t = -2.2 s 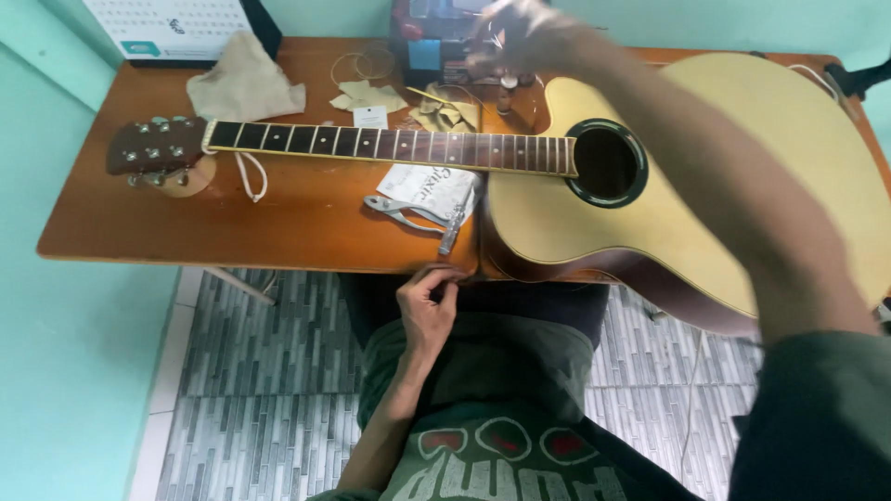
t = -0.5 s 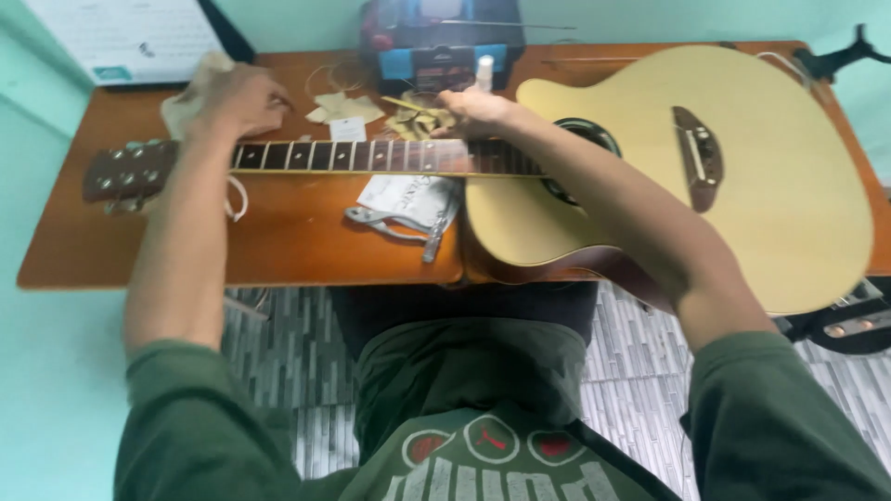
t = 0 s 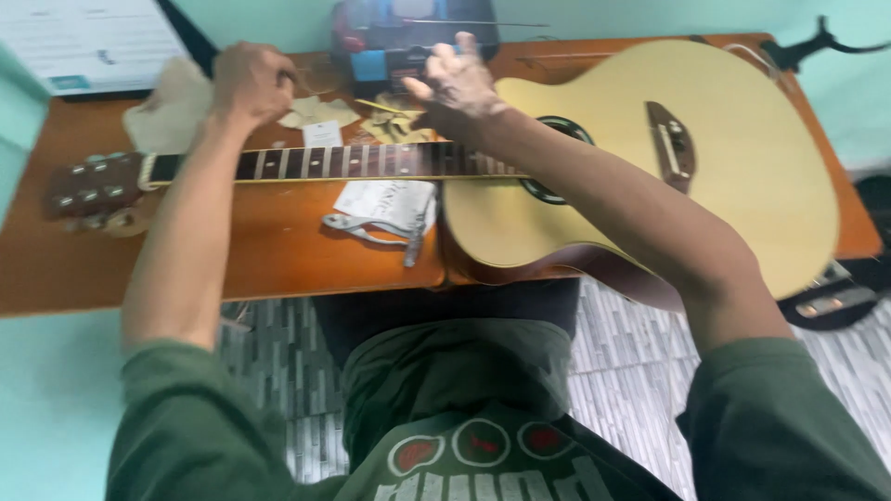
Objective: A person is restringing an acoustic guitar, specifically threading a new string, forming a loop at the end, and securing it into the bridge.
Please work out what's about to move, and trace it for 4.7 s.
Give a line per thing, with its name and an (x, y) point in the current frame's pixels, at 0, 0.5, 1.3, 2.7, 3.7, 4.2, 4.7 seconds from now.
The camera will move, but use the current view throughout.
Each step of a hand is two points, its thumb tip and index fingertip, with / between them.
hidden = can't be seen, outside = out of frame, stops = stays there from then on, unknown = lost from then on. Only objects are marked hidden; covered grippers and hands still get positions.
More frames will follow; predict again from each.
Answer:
clear-handled screwdriver: (416, 239) (416, 239) (416, 239) (648, 154) (667, 137) stops
thin metal guitar string: hidden hidden hidden (594, 246) (616, 232) stops
left hand: (281, 79)/(296, 78) (436, 111)/(460, 117) (328, 239)/(340, 230) (622, 164)/(643, 154) (633, 143)/(653, 143) (629, 142)/(619, 147) (618, 138)/(633, 153)
right hand: (404, 126)/(406, 86) (684, 108)/(683, 98) (519, 151)/(510, 137) (709, 159)/(706, 137) (692, 152)/(693, 141) stops

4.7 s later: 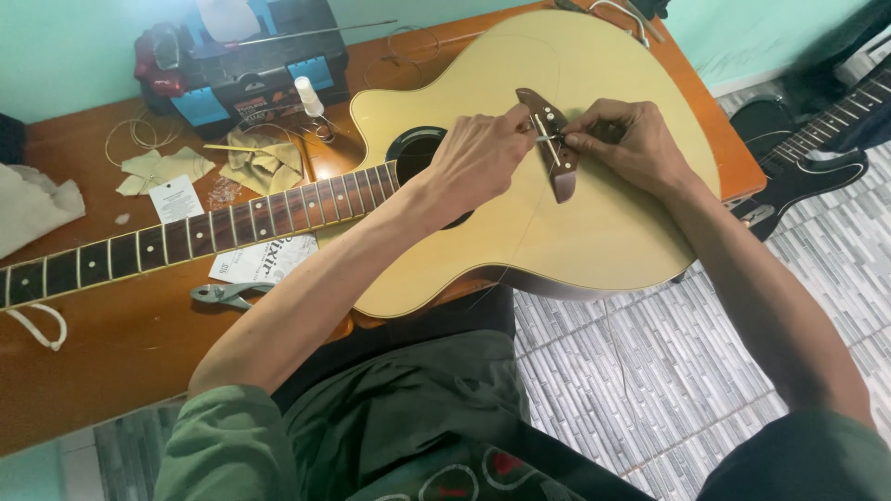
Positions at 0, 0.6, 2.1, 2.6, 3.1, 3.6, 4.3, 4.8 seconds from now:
clear-handled screwdriver: (537, 138) hidden hidden hidden hidden (377, 239) (217, 313) (192, 313)
thin metal guitar string: (522, 239) (520, 238) (520, 233) (527, 221) (507, 249) hidden hidden hidden
metal pliers: (230, 295) (230, 295) (230, 295) (230, 295) (230, 295) (230, 295) (246, 280) (254, 278)
left hand: (490, 142)/(509, 155) (497, 147)/(509, 152) (527, 149)/(525, 149) (522, 156)/(529, 153) (538, 148)/(536, 144) (370, 246)/(378, 221) (255, 299)/(233, 286) (240, 296)/(226, 290)
right hand: (566, 143)/(567, 131) (567, 138)/(567, 132) (570, 135)/(568, 131) (570, 135)/(569, 130) (568, 135)/(566, 130) (561, 125)/(567, 113) (515, 32)/(523, 40) (298, 2)/(301, 1)

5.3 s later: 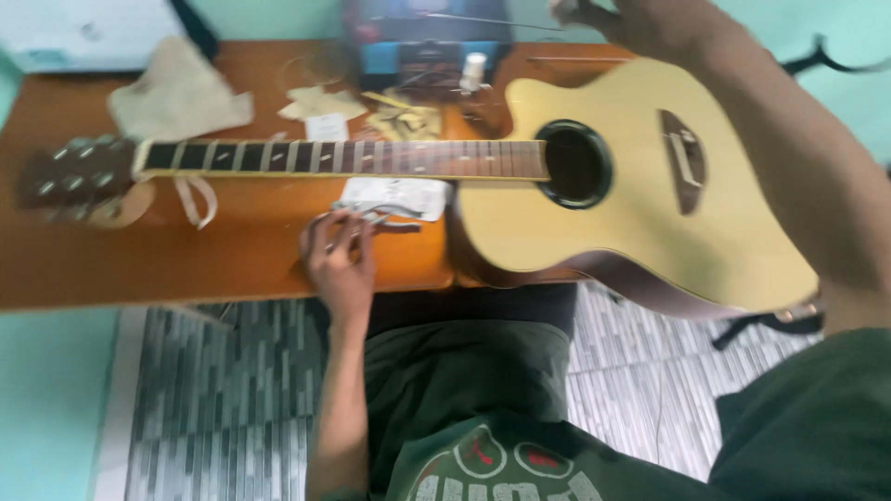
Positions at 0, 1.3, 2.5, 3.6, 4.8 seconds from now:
clear-handled screwdriver: (356, 220) (392, 223) (344, 256) stops
thin metal guitar string: hidden (692, 184) (502, 289) (504, 285) (507, 280)
left hand: (368, 222)/(360, 215) (391, 239)/(395, 218) (503, 296)/(517, 297) (505, 290)/(517, 294) (508, 285)/(522, 283)

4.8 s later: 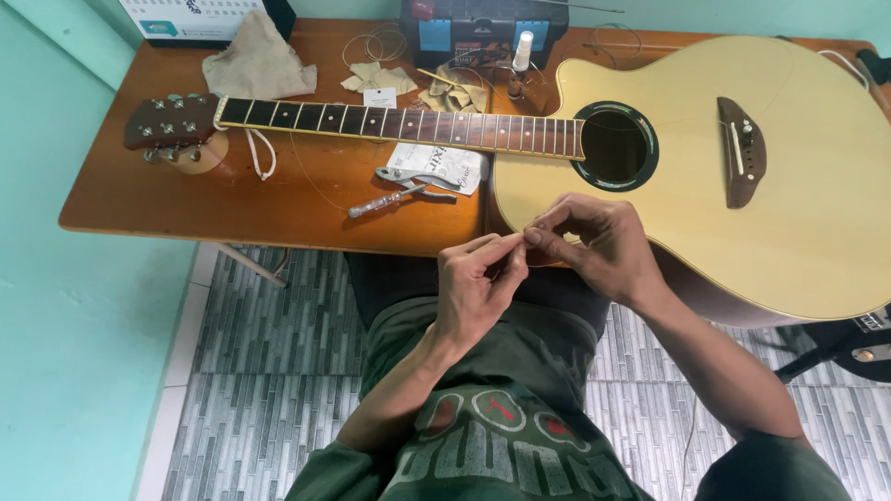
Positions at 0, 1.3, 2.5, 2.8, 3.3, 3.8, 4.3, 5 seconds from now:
thin metal guitar string: (525, 238) (545, 227) (502, 260) (519, 253) (534, 279) (512, 296) (527, 307) (531, 298)
left hand: (525, 242)/(539, 242) (543, 239)/(552, 227) (446, 206)/(469, 206) (521, 245)/(533, 270) (514, 237)/(523, 246) (502, 235)/(510, 259) (512, 246)/(524, 269) (505, 238)/(526, 255)
right hand: (519, 244)/(525, 240) (542, 225)/(547, 223) (569, 289)/(559, 279) (518, 262)/(517, 255) (540, 214)/(544, 218) (534, 247)/(517, 254) (548, 237)/(528, 238) (551, 238)/(541, 210)

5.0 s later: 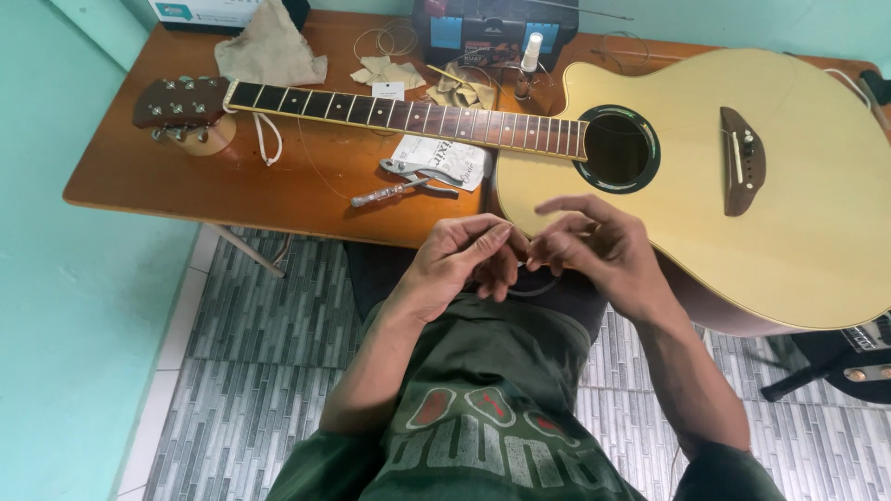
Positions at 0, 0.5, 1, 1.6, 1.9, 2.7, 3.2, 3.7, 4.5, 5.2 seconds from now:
thin metal guitar string: (530, 291) (546, 286) (535, 276) (532, 296) (547, 283) (521, 299) (510, 248) (488, 259) (480, 248) (493, 286)
left hand: (508, 230)/(528, 248) (526, 246)/(545, 259) (513, 230)/(537, 243) (509, 245)/(531, 259) (524, 257)/(541, 266) (504, 229)/(515, 237) (474, 198)/(494, 205) (368, 195)/(387, 181) (371, 186)/(390, 185) (450, 197)/(466, 203)
right hand: (553, 233)/(544, 206) (557, 211)/(551, 215) (575, 200)/(562, 175) (557, 264)/(523, 263) (566, 226)/(573, 277) (538, 237)/(523, 235) (527, 275)/(537, 188) (567, 278)/(557, 274) (825, 178)/(852, 168) (607, 301)/(586, 312)

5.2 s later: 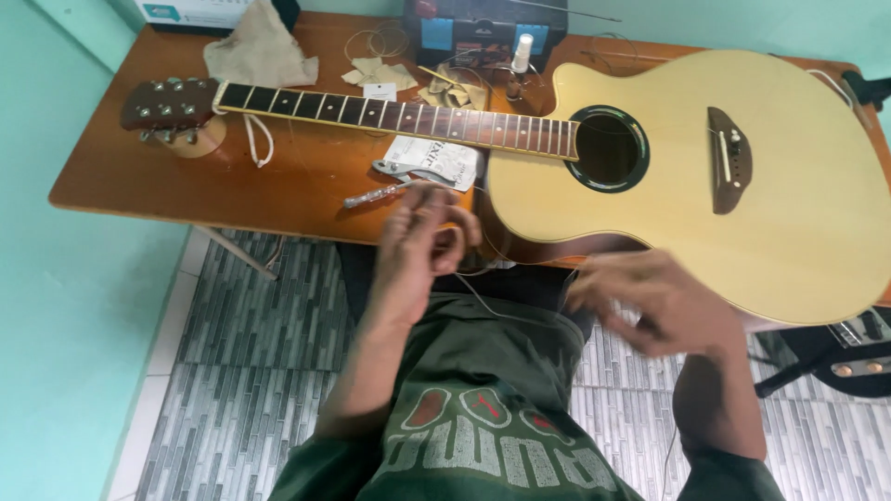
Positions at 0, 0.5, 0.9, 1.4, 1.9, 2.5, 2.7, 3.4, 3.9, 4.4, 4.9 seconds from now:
thin metal guitar string: (484, 285) (522, 250) (513, 255) (512, 257) (545, 271) (529, 265) (531, 282) (482, 251) (497, 260) (518, 262) (534, 263)
left hand: (441, 197)/(456, 203) (488, 223)/(508, 229) (455, 210)/(475, 216) (475, 224)/(489, 227) (541, 279)/(549, 282) (511, 260)/(524, 266) (492, 240)/(510, 245) (412, 198)/(421, 200) (455, 215)/(463, 214) (513, 249)/(518, 247) (517, 263)/(533, 266)
right hand: (597, 299)/(577, 311) (531, 318)/(524, 328) (561, 296)/(552, 277) (550, 303)/(556, 289) (546, 267)/(555, 214) (550, 292)/(537, 243) (549, 297)/(530, 260) (832, 176)/(799, 172) (728, 221)/(705, 249) (522, 269)/(525, 265) (540, 246)/(538, 228)

